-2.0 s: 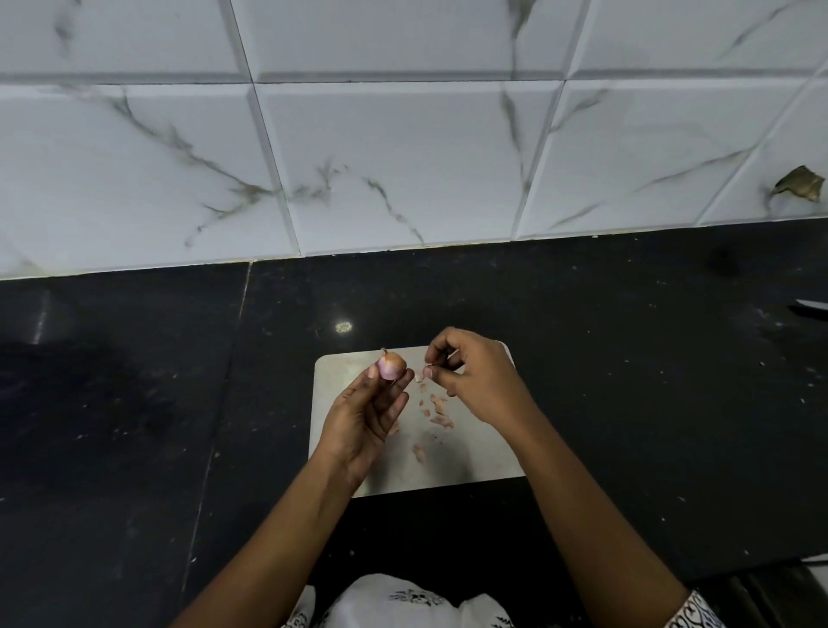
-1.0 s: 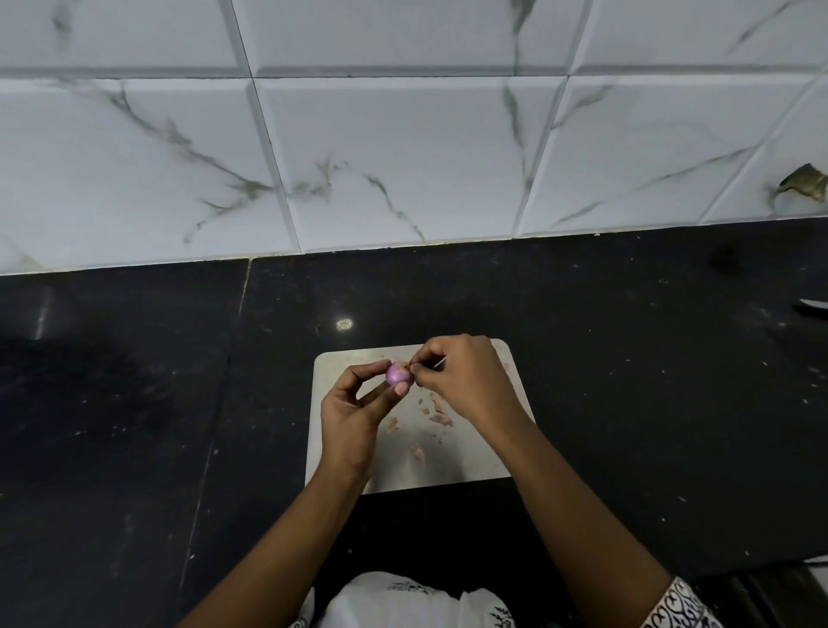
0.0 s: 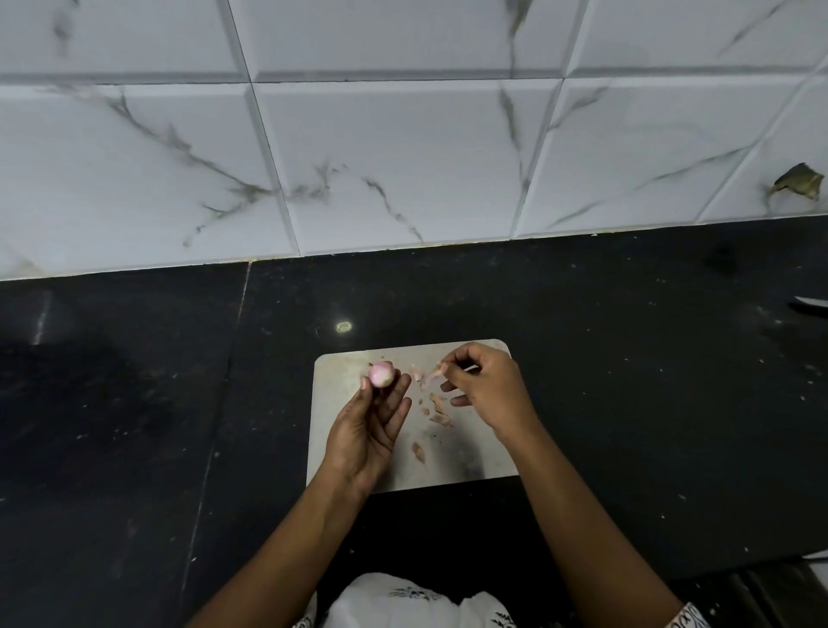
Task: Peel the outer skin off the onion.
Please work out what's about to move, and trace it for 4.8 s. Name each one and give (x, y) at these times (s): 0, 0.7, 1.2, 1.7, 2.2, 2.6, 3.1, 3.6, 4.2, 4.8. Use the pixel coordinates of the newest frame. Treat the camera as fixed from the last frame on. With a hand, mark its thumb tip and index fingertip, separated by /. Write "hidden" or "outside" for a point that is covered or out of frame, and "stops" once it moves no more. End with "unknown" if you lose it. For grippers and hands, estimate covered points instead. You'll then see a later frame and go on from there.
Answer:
small purple onion: (382, 374) (389, 378) (389, 379) (390, 379) (392, 383) (396, 383) (395, 375) (396, 381) (400, 374) (382, 381)
left hand: (367, 378)/(390, 368) (389, 384)/(403, 372) (390, 385)/(407, 366) (391, 399)/(403, 365) (394, 399)/(396, 360) (391, 393)/(395, 363) (392, 378)/(396, 357) (411, 397)/(396, 368) (413, 388)/(394, 361) (366, 378)/(389, 374)
right hand: (446, 364)/(443, 362) (397, 373)/(397, 360) (385, 371)/(409, 372) (431, 353)/(437, 352) (414, 372)/(407, 361) (404, 376)/(396, 362) (408, 363)/(407, 359) (413, 366)/(412, 364) (416, 361)/(399, 368) (430, 377)/(421, 372)

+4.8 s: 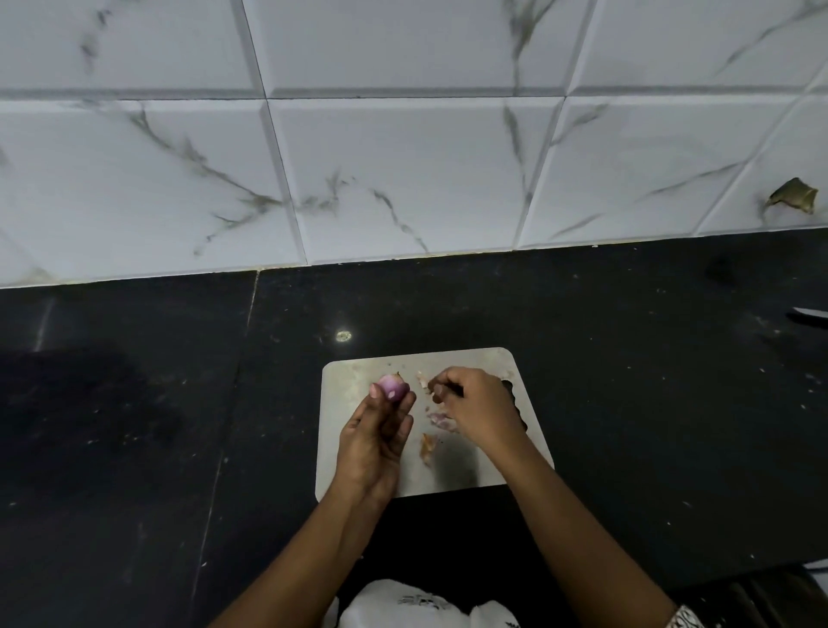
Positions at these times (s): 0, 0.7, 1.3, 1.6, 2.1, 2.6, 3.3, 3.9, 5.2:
small purple onion: (392, 387) (394, 385) (401, 378) (400, 378) (403, 377) (404, 375) (403, 376) (402, 379) (400, 395)
left hand: (377, 383)/(399, 380) (388, 383)/(399, 371) (415, 391)/(400, 365) (414, 391)/(400, 365) (393, 381)/(405, 361) (414, 386)/(399, 363) (399, 378)/(403, 362) (409, 389)/(399, 367) (398, 405)/(417, 381)
right hand: (438, 383)/(429, 379) (409, 379)/(402, 366) (416, 369)/(412, 367) (412, 368)/(414, 367) (420, 363)/(420, 366) (416, 366)/(413, 360) (420, 364)/(413, 363) (401, 361)/(416, 357) (443, 386)/(433, 379)

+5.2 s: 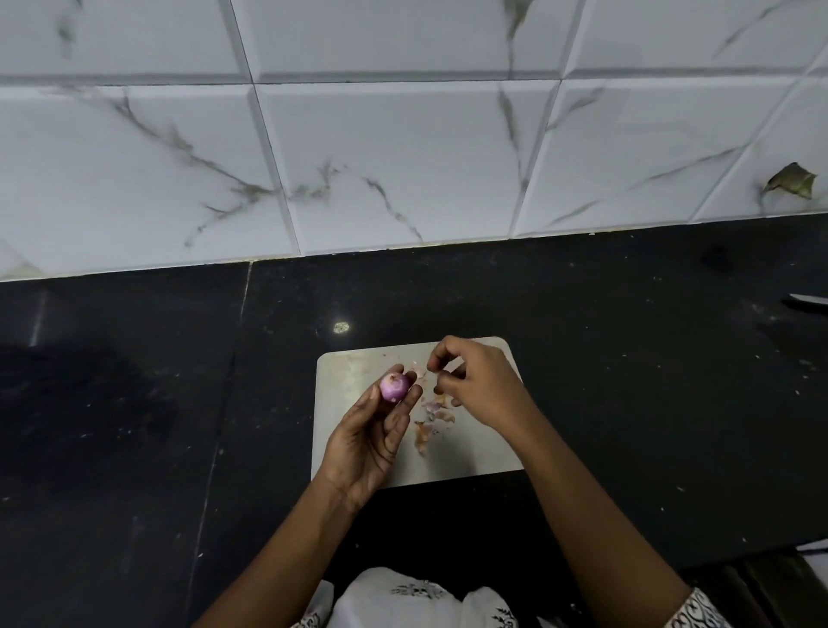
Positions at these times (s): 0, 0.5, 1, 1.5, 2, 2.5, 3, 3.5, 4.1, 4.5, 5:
small purple onion: (393, 386) (393, 379) (398, 375) (396, 374) (402, 375) (398, 372) (397, 370) (391, 363) (396, 376) (399, 373) (398, 364)
left hand: (391, 395)/(411, 372) (381, 380)/(405, 377) (399, 380)/(406, 357) (395, 379)/(403, 352) (396, 367)/(405, 356) (395, 379)/(396, 359) (396, 378)/(396, 355) (385, 366)/(394, 349) (380, 368)/(400, 367) (397, 384)/(397, 363) (410, 385)/(393, 346)
right hand: (437, 376)/(427, 369) (400, 385)/(399, 362) (407, 364)/(402, 352) (391, 376)/(413, 369) (400, 364)/(417, 365) (415, 356)/(408, 352) (409, 365)/(409, 356) (430, 363)/(431, 357) (409, 379)/(400, 358) (410, 375)/(403, 354) (408, 359)/(410, 354)

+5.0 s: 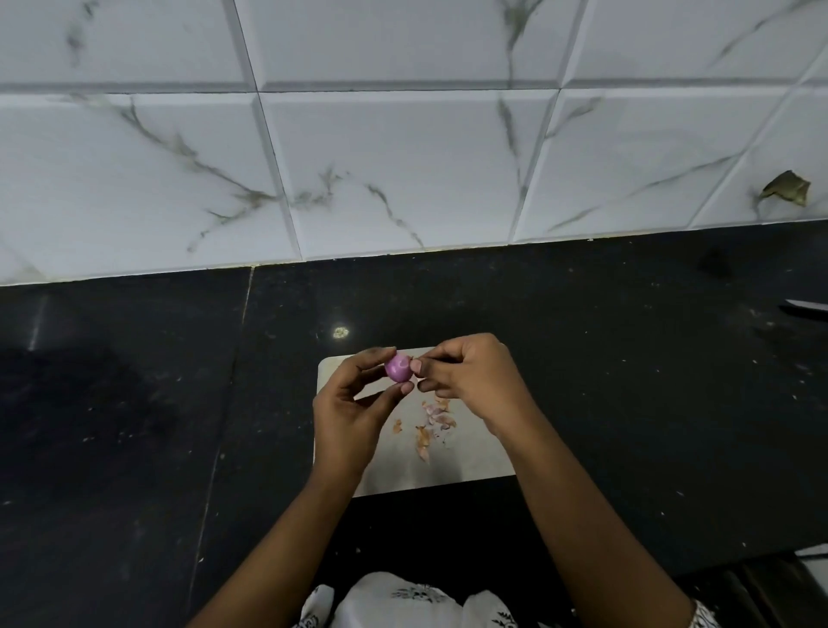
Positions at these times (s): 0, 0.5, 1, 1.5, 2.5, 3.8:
small purple onion: (400, 368) (400, 369) (408, 378) (407, 388) (400, 372) (396, 370)
left hand: (412, 389)/(395, 350) (407, 384)/(398, 361) (415, 394)/(406, 367) (399, 382)/(416, 368) (410, 389)/(397, 354) (386, 365)/(408, 366)
right hand: (410, 363)/(411, 358) (411, 367)/(411, 366) (396, 372)/(414, 378) (417, 380)/(414, 385) (415, 367)/(412, 365) (436, 359)/(424, 355)

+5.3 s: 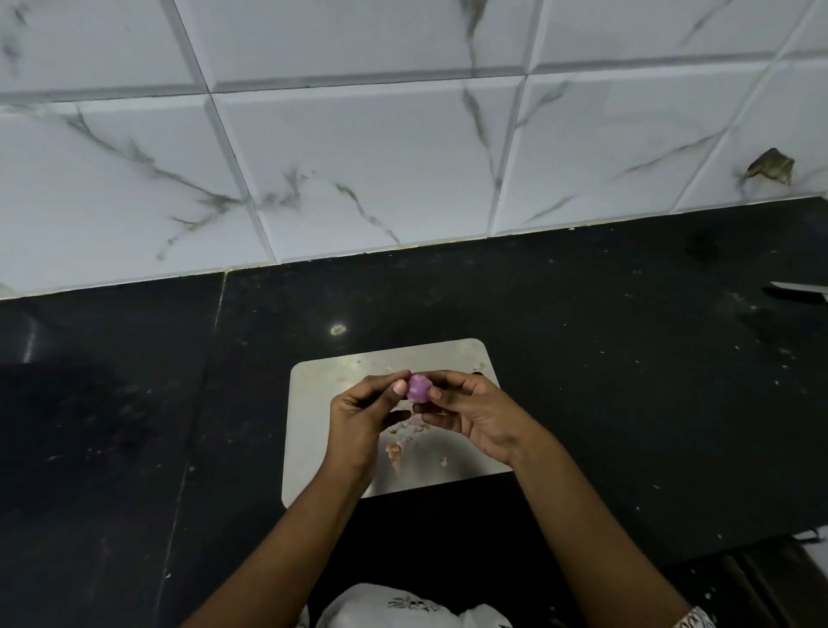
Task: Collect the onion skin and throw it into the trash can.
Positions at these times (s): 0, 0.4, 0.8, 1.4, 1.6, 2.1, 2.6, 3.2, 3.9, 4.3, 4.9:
small purple onion: (419, 387) (542, 369) (552, 369) stops
bunch of onion skin scraps: (408, 431) (408, 431) (408, 431) (408, 431) (411, 420) (422, 446) (362, 420) (306, 440) (316, 443) (352, 436) (340, 459)
left hand: (399, 382)/(409, 372) (341, 404)/(344, 383) (347, 406)/(352, 391) (336, 406)/(346, 392) (335, 406)/(347, 392) (339, 407)/(352, 392) (335, 374)/(382, 367) (297, 409)/(313, 415) (302, 408)/(326, 414) (341, 400)/(372, 400) (323, 406)/(334, 431)
right hand: (426, 393)/(414, 378) (542, 383)/(539, 356) (565, 386)/(560, 347) (410, 381)/(378, 372) (413, 411)/(393, 402) (430, 441)/(411, 433) (359, 411)/(350, 401) (433, 424)/(422, 400) (398, 468)/(390, 462) (374, 417)/(367, 409) (389, 444)/(374, 416)

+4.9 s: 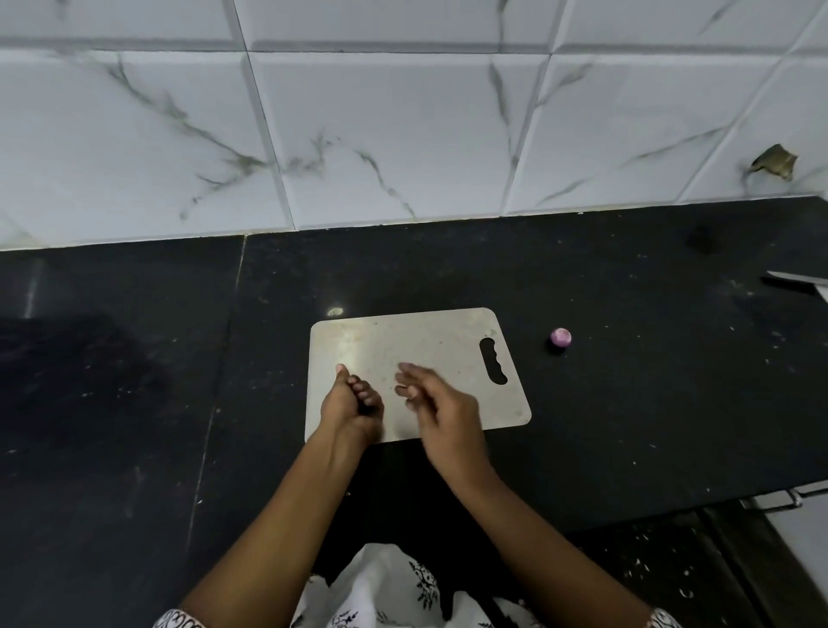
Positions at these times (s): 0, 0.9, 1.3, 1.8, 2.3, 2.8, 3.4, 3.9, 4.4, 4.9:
bunch of onion skin scraps: (362, 405) (355, 407) (360, 408) (359, 403) hidden hidden (338, 384) (341, 382) (387, 383) (378, 380)
right hand: (413, 387)/(399, 362) (453, 396)/(446, 399) (438, 426)/(430, 424) (438, 365)/(431, 359) (391, 355)/(382, 350) (398, 363)/(396, 343) (413, 368)/(407, 347) (432, 346)/(431, 349) (393, 356)/(381, 350) (409, 337)/(402, 321)

